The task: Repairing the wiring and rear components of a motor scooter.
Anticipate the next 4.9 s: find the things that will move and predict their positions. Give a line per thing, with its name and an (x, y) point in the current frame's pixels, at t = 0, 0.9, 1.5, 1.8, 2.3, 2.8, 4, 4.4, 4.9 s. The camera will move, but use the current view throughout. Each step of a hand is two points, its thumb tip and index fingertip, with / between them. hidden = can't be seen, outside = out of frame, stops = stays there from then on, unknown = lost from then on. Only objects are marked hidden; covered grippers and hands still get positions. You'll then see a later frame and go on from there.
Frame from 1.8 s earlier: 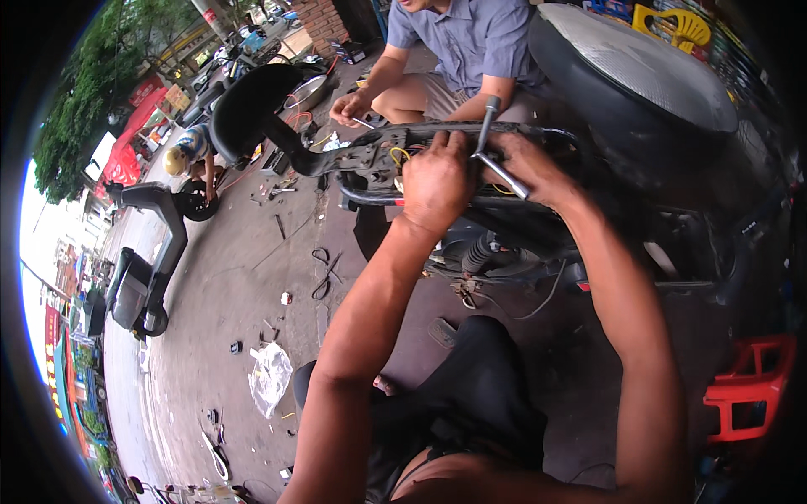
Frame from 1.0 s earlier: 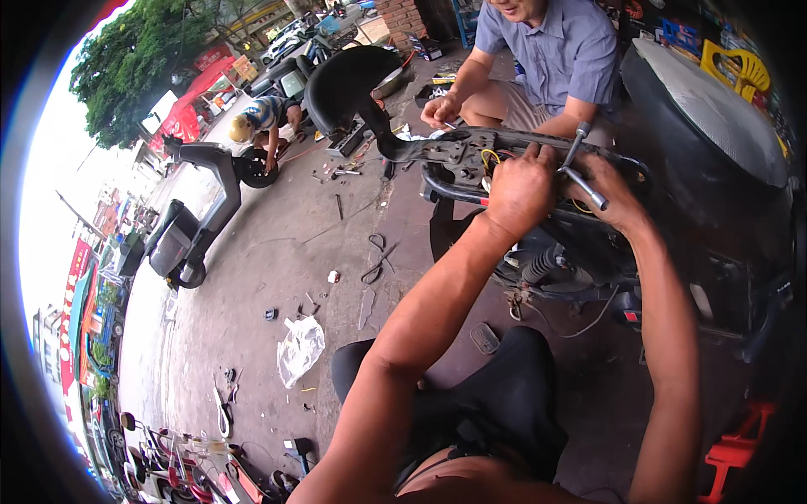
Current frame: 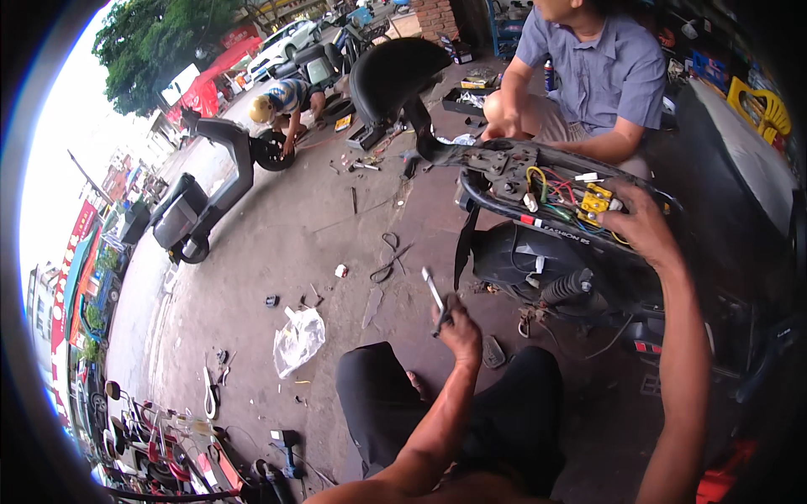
Y-shaped socket wrench: (443, 309) (436, 349) (371, 288) (447, 271) (557, 197) (576, 192) (601, 201) (593, 209) (588, 193)
yellow terminal block: (596, 202) (627, 184) (581, 194) (576, 193) (572, 191) (567, 192) (579, 192) stops
left hand: (455, 299)/(454, 298) (445, 343)/(444, 349) (377, 288)/(369, 259) (471, 272)/(465, 265) (544, 195)/(542, 191) (551, 198)/(560, 178) (592, 171)/(598, 202) (590, 205)/(586, 218) (597, 197)/(595, 203)
right hand: (603, 217)/(601, 187) (643, 188)/(638, 163) (602, 191)/(590, 176) (594, 190)/(582, 179) (583, 191)/(580, 185) (579, 186)/(576, 185) (588, 185)/(583, 182) (591, 189)/(586, 190) (593, 188)/(588, 189)

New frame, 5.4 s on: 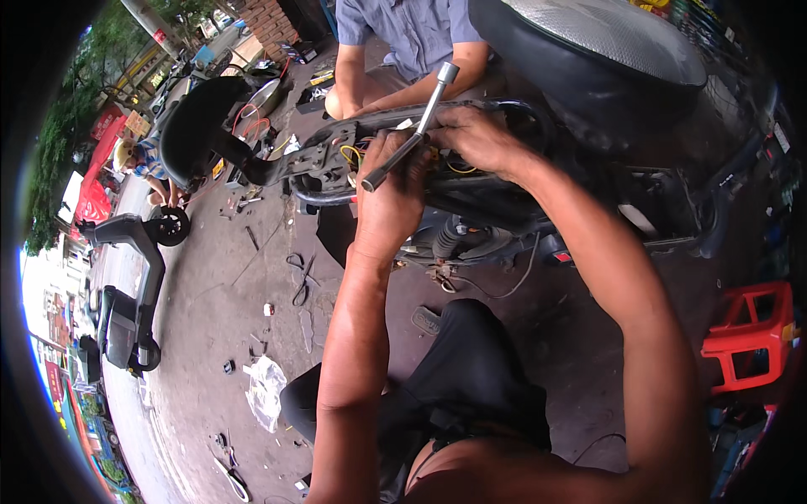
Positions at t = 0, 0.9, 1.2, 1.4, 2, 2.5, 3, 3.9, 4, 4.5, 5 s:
Y-shaped socket wrench: (419, 135) (411, 147) (398, 156) (400, 159) (374, 150) (379, 325) (410, 370) stops
left hand: (423, 151)/(416, 141) (443, 154)/(419, 147) (429, 158)/(427, 138) (435, 156)/(420, 152) (404, 151)/(397, 153) (387, 310)/(393, 316) (395, 299)/(392, 299) (421, 158)/(414, 139) (423, 164)/(423, 146) stops
right hand: (428, 138)/(419, 138) (437, 134)/(426, 135) (436, 132)/(426, 133) (437, 130)/(427, 131) (421, 137)/(416, 134) (418, 135)/(417, 133) (439, 136)/(437, 132) (432, 132)/(428, 139) stops

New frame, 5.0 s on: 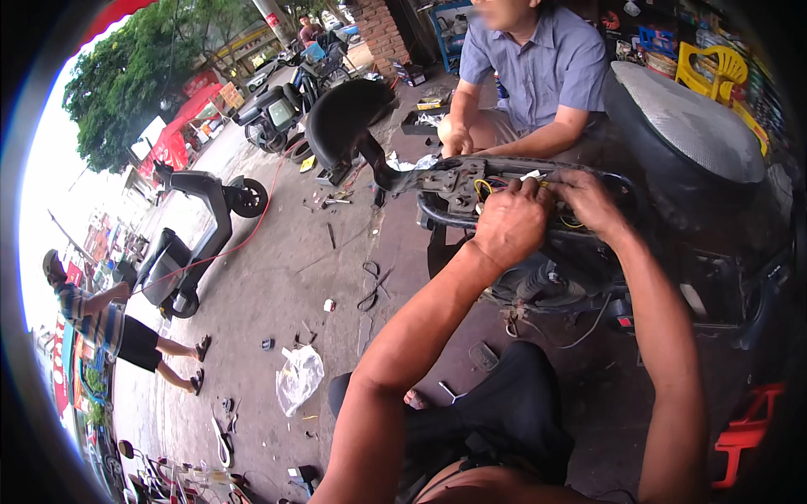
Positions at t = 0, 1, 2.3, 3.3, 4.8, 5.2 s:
wire bundle with white connector: (511, 193) (511, 193) (511, 193) (512, 192) (518, 193) (498, 165)
left hand: (539, 214)/(538, 197) (542, 215)/(544, 199) (470, 303)/(467, 298) (520, 199)/(521, 184) (525, 207)/(530, 190) (510, 175)/(505, 165)
right hand: (552, 187)/(543, 187) (552, 187)/(544, 186) (547, 186)/(543, 187) (552, 186)/(545, 182) (554, 201)/(544, 181) (544, 217)/(539, 171)

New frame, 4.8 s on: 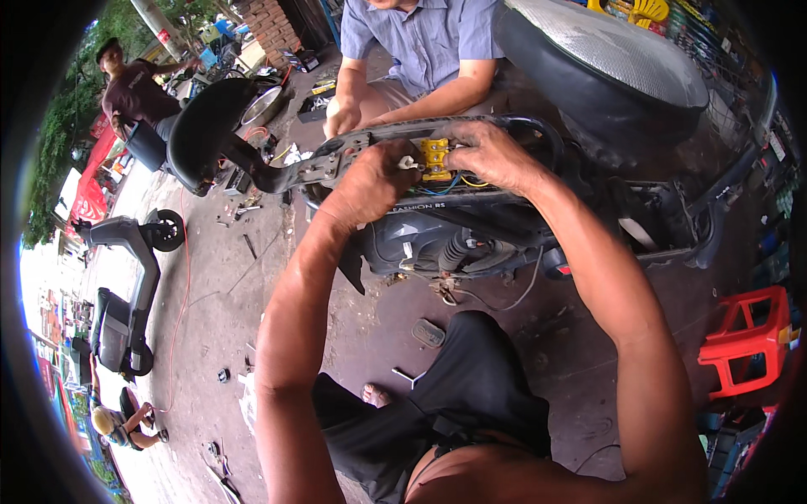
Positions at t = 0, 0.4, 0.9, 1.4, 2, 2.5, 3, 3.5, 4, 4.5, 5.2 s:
yellow terminal block: (435, 160) (437, 152) (468, 123) hidden hidden hidden hidden hidden hidden hidden (493, 204)
wire bundle with white connector: (407, 163) (377, 137) (310, 145) (308, 148) (319, 146) (333, 178) (339, 201) (343, 218) (366, 197) (374, 198) (383, 211)
white plug with purple wires: (414, 141) (414, 141) (414, 141) (414, 141) (387, 122) (402, 160) (413, 220) hidden hidden hidden hidden
left hand: (419, 176)/(422, 156) (395, 145)/(388, 135) (325, 131)/(329, 133) (321, 134)/(324, 135) (335, 129)/(337, 129) (345, 161)/(344, 156) (347, 184)/(363, 178) (339, 207)/(351, 208) (356, 194)/(364, 188) (397, 192)/(384, 193) (391, 228)/(395, 220)
right hand: (452, 162)/(438, 143) (442, 183)/(428, 132) (461, 130)/(465, 111) (443, 170)/(430, 148) (410, 115)/(421, 126) (426, 184)/(445, 174) (431, 237)/(428, 211) (397, 238)/(408, 204) (405, 237)/(415, 215) (411, 241)/(406, 206) (490, 211)/(496, 197)

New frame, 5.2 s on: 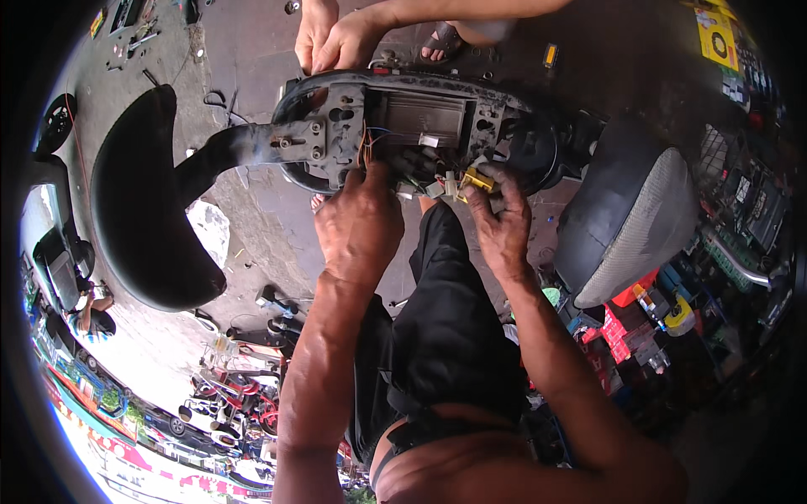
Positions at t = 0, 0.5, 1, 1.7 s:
yellow terminal block: (477, 183) (478, 180) (475, 173) (452, 194)
right hand: (471, 190)/(481, 174) (481, 178)/(476, 167) (459, 170)/(471, 164) (449, 210)/(452, 176)

